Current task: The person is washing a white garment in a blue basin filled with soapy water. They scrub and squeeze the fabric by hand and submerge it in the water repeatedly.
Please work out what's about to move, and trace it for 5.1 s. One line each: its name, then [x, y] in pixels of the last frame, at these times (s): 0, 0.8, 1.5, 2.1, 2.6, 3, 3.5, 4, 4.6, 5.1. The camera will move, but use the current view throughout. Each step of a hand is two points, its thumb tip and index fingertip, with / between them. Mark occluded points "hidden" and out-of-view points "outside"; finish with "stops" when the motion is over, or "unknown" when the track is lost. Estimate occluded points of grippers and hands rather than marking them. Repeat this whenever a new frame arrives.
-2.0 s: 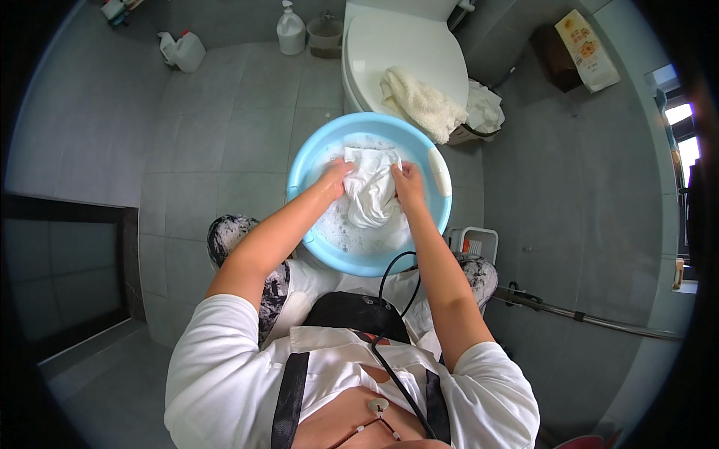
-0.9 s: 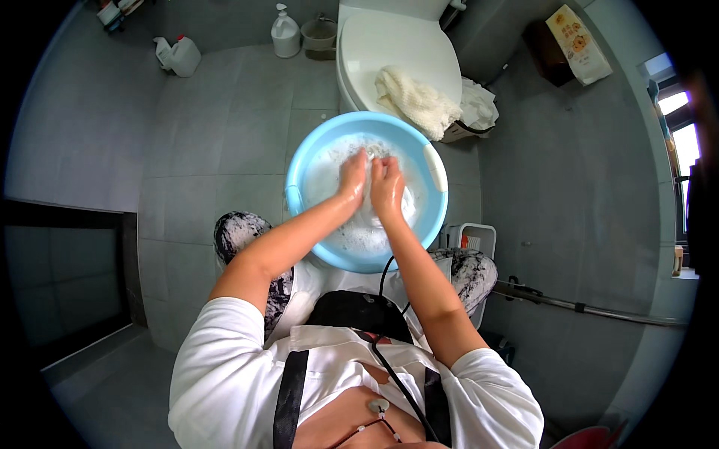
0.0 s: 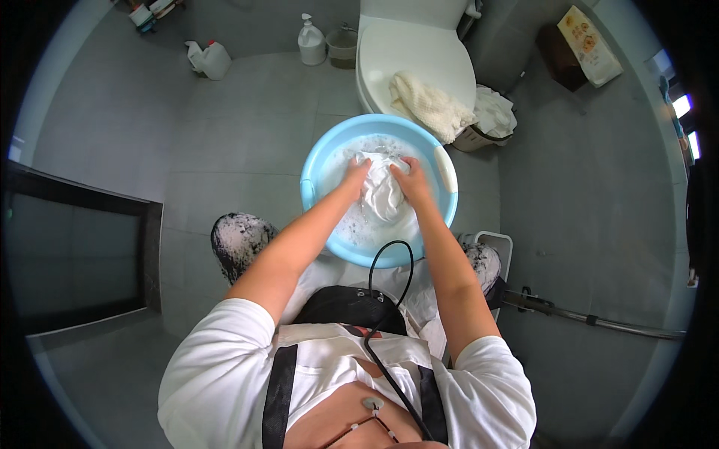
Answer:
white garment: [382, 186] [385, 170] [392, 189] [385, 193] [379, 195] [378, 189] [393, 184] [381, 190] [395, 178] [387, 177]
left hand: [367, 156]/[366, 162] [376, 146]/[390, 148] [383, 149]/[387, 157] [376, 165]/[389, 168] [362, 176]/[357, 177] [357, 156]/[363, 156] [384, 149]/[391, 155] [373, 147]/[385, 152] [383, 163]/[378, 155] [376, 154]/[388, 161]
right hand: [393, 168]/[405, 160] [384, 172]/[391, 165] [396, 160]/[397, 157] [391, 162]/[393, 158] [388, 184]/[394, 175] [396, 162]/[390, 155] [397, 155]/[397, 153] [386, 166]/[387, 161] [406, 162]/[408, 145] [386, 175]/[389, 160]

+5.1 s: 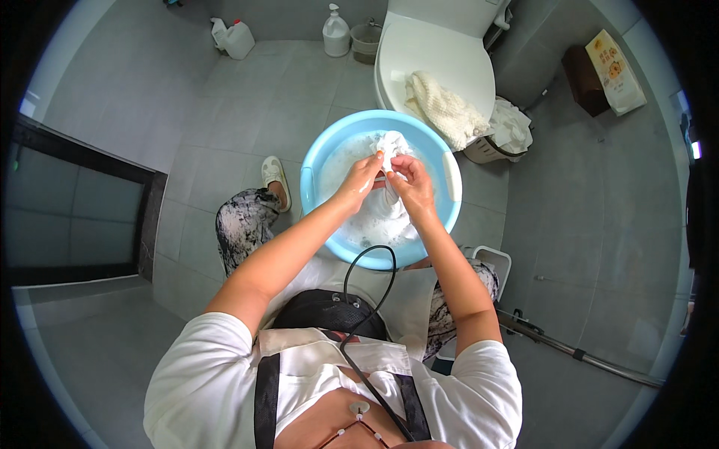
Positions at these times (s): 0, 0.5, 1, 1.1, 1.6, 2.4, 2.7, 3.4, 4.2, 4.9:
white garment: [390, 177] [387, 169] [386, 159] [386, 159] [392, 180] [390, 167] [387, 162] [382, 186] [387, 185] [389, 194]
left hand: [381, 153]/[393, 162] [371, 151]/[380, 151] [308, 116]/[319, 117] [312, 115]/[323, 116] [380, 148]/[390, 147] [352, 134]/[368, 133] [310, 122]/[325, 122] [362, 179]/[364, 153] [358, 165]/[359, 162] [387, 159]/[403, 166]
right hand: [390, 175]/[394, 161] [397, 168]/[399, 167] [465, 149]/[459, 146] [464, 150]/[457, 140] [412, 166]/[410, 148] [428, 156]/[421, 153] [474, 152]/[467, 150] [398, 180]/[411, 162] [421, 161]/[418, 155] [388, 164]/[397, 165]

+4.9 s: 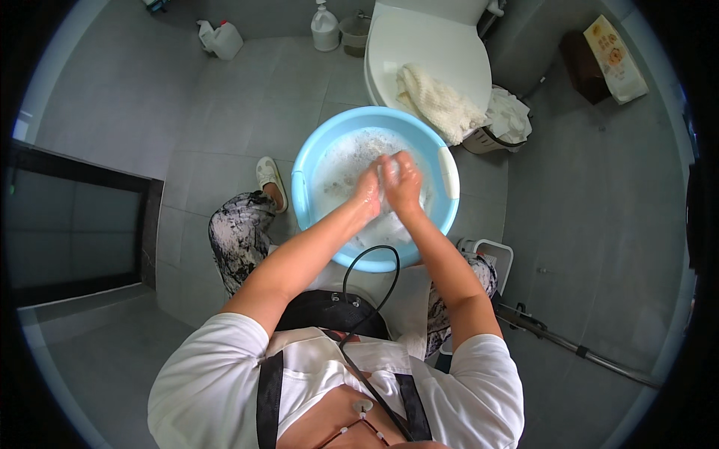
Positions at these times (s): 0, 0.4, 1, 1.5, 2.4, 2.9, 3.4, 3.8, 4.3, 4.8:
white garment: [384, 193] [391, 197] [377, 175] [379, 186] [381, 179] [381, 192] [369, 174] [380, 186] [379, 181] [380, 200]
left hand: [381, 157]/[397, 163] [395, 166]/[406, 170] [339, 146]/[342, 147] [367, 193]/[364, 174] [352, 146]/[345, 149] [367, 182]/[362, 177] [373, 163]/[388, 162] [369, 155]/[389, 157] [351, 149]/[353, 152] [364, 202]/[367, 181]
right hand: [382, 162]/[391, 163] [399, 152]/[400, 165] [407, 153]/[418, 144] [387, 192]/[397, 171] [409, 158]/[420, 143] [395, 182]/[400, 173] [359, 180]/[367, 159] [381, 157]/[388, 153] [408, 158]/[416, 155] [391, 193]/[391, 184]

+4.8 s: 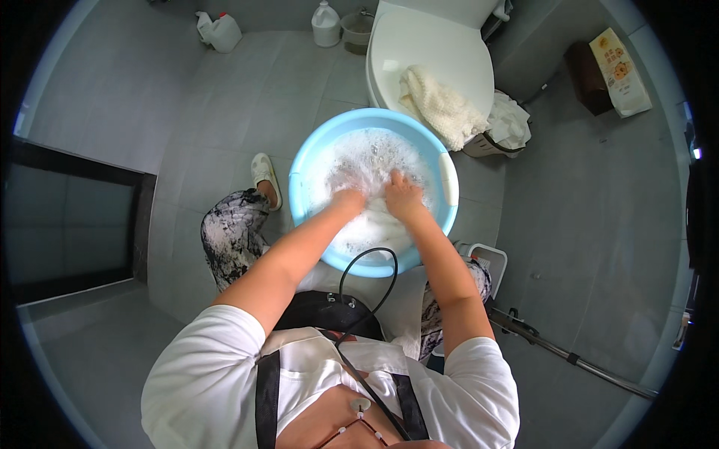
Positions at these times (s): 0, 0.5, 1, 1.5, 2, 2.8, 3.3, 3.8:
white garment: [376, 202] [381, 193] [375, 182] [370, 181] [379, 182] [397, 179] [400, 172] [376, 182]
left hand: [360, 204]/[363, 183] [356, 190]/[358, 172] [363, 144]/[372, 144] [369, 156]/[384, 160] [349, 148]/[353, 146] [365, 184]/[364, 148] [355, 166]/[357, 154] [351, 168]/[338, 148]
right hand: [388, 196]/[389, 186] [408, 171]/[410, 160] [369, 182]/[380, 163] [363, 178]/[375, 176] [414, 156]/[420, 148] [415, 158]/[400, 154] [459, 147]/[439, 136] [418, 177]/[407, 152]

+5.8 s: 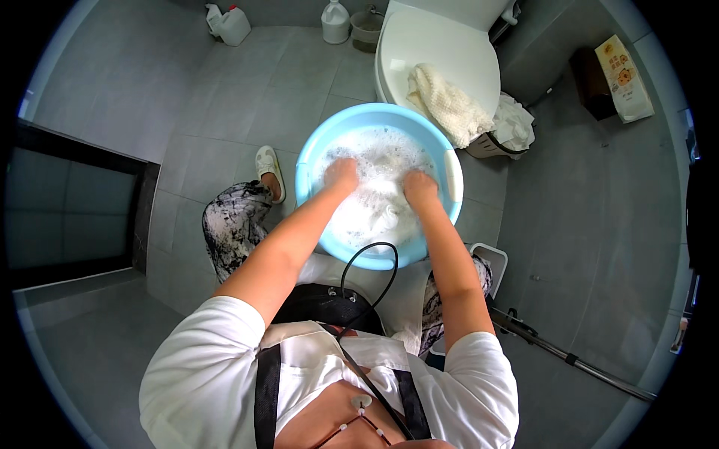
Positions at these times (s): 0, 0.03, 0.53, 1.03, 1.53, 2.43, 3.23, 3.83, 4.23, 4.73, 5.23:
white garment: [380, 196] [381, 196] [394, 175] [379, 169] [386, 186] [379, 199] [379, 170] [392, 183] [377, 182] [377, 192] [380, 166]
left hand: [351, 174]/[352, 168] [350, 173]/[351, 166] [360, 162]/[357, 158] [374, 136]/[393, 149] [386, 157]/[398, 163] [365, 172]/[359, 164] [376, 136]/[390, 146] [388, 155]/[401, 164] [358, 158]/[350, 144] [364, 169]/[361, 164] [367, 135]/[380, 137]
right hand: [405, 182]/[411, 178] [406, 181]/[411, 176] [434, 157]/[427, 153] [372, 174]/[383, 161] [394, 154]/[402, 156] [400, 183]/[403, 174] [383, 165]/[388, 161] [403, 147]/[407, 153] [406, 165]/[412, 149] [399, 177]/[402, 166] [380, 170]/[384, 157]

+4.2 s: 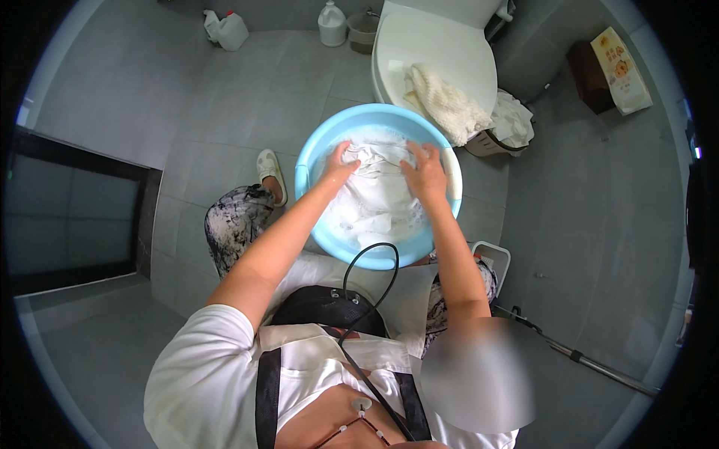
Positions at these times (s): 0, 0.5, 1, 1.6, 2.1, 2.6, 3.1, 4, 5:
white garment: [377, 183] [378, 193] [379, 167] [382, 175] [379, 175] [381, 193] [379, 169] [389, 183] [380, 189]
left hand: [358, 159]/[350, 145] [364, 170]/[361, 165] [366, 136]/[379, 138] [380, 150]/[394, 157] [341, 142]/[343, 143] [371, 187]/[368, 168] [360, 140]/[370, 141] [379, 143]/[388, 157] [356, 179]/[353, 163]
right hand: [406, 165]/[411, 148] [400, 178]/[402, 166] [379, 170]/[383, 157] [384, 158]/[388, 158] [421, 149]/[425, 143] [398, 187]/[397, 170] [394, 160]/[392, 144] [408, 149]/[411, 150] [403, 179]/[411, 169]

